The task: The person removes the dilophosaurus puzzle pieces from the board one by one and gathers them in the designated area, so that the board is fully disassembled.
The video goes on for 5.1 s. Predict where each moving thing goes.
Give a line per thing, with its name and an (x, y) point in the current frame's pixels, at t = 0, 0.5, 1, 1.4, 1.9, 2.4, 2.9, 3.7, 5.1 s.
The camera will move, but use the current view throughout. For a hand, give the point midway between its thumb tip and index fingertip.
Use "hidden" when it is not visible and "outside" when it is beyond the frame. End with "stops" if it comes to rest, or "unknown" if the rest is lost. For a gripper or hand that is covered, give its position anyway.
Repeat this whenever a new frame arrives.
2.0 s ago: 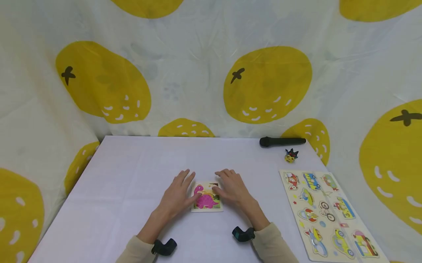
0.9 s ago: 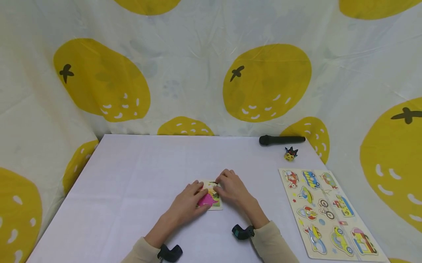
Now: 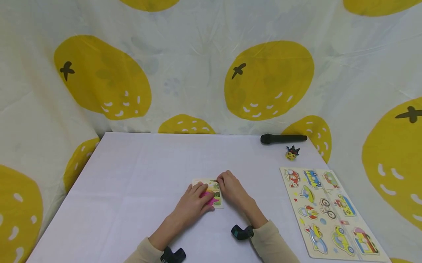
cream puzzle piece with dark corner: (215, 183) (215, 182) (214, 182) (214, 182) (221, 175) (229, 161) (235, 155) stops
right hand: (222, 181) (221, 182) (220, 182) (220, 183) (227, 172) (235, 159) (241, 153) (243, 153) (228, 165)

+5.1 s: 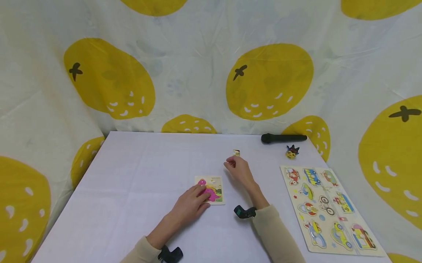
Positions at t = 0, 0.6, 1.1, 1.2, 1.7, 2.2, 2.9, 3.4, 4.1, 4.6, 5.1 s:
cream puzzle piece with pink tab: (209, 180) (209, 180) (209, 180) (209, 180) (209, 180) (209, 180) (209, 180) (210, 177) (219, 164) (224, 157) (227, 154)
right hand: (230, 163) (220, 175) (218, 182) (218, 183) (218, 182) (217, 181) (214, 180) (217, 176) (227, 163) (231, 155) (236, 153)

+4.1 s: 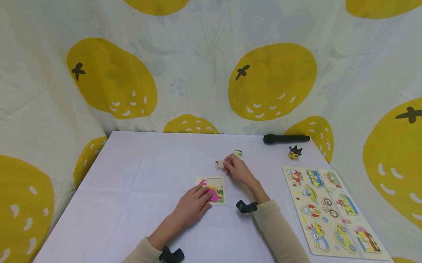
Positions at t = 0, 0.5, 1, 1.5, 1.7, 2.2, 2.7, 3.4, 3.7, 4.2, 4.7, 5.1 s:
cream puzzle piece with pink tab: (220, 164) (226, 157) (229, 155) stops
right hand: (228, 163) (233, 156) (237, 153) (236, 155) (235, 154) (236, 154) (234, 157) (221, 166) (215, 171) (210, 181) (208, 185) (208, 186)

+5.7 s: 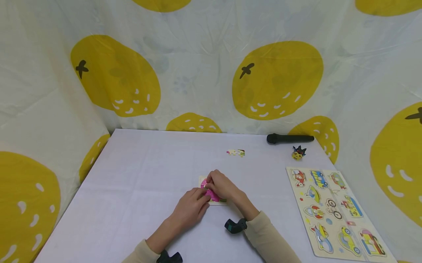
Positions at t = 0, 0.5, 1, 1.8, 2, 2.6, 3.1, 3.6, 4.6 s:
pink dinosaur head puzzle piece: (204, 182) (204, 182) (205, 181) (206, 181) (206, 180) (211, 171) (220, 159) (221, 155) (221, 154)
right hand: (211, 185) (210, 185) (210, 182) (209, 181) (210, 180) (216, 169) (227, 157) stops

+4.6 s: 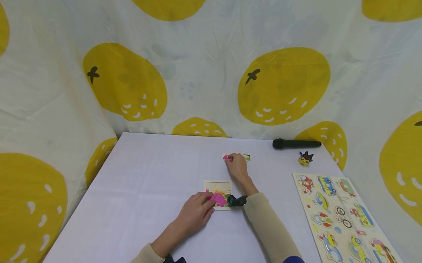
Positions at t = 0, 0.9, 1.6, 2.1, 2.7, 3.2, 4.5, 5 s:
right hand: (231, 159) (232, 160) (232, 171) (232, 182) (232, 195) (233, 195) (233, 193) (233, 190)

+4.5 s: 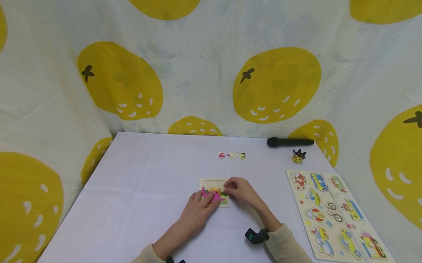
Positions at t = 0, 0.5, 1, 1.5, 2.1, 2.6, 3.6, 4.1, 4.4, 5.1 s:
yellow and green puzzle piece: (223, 191) (223, 190) (227, 179) (234, 170) (242, 166) stops
right hand: (228, 190) (229, 187) (235, 178) (243, 170) (251, 165) (248, 166) (248, 164) (241, 166) (234, 170) (221, 185)

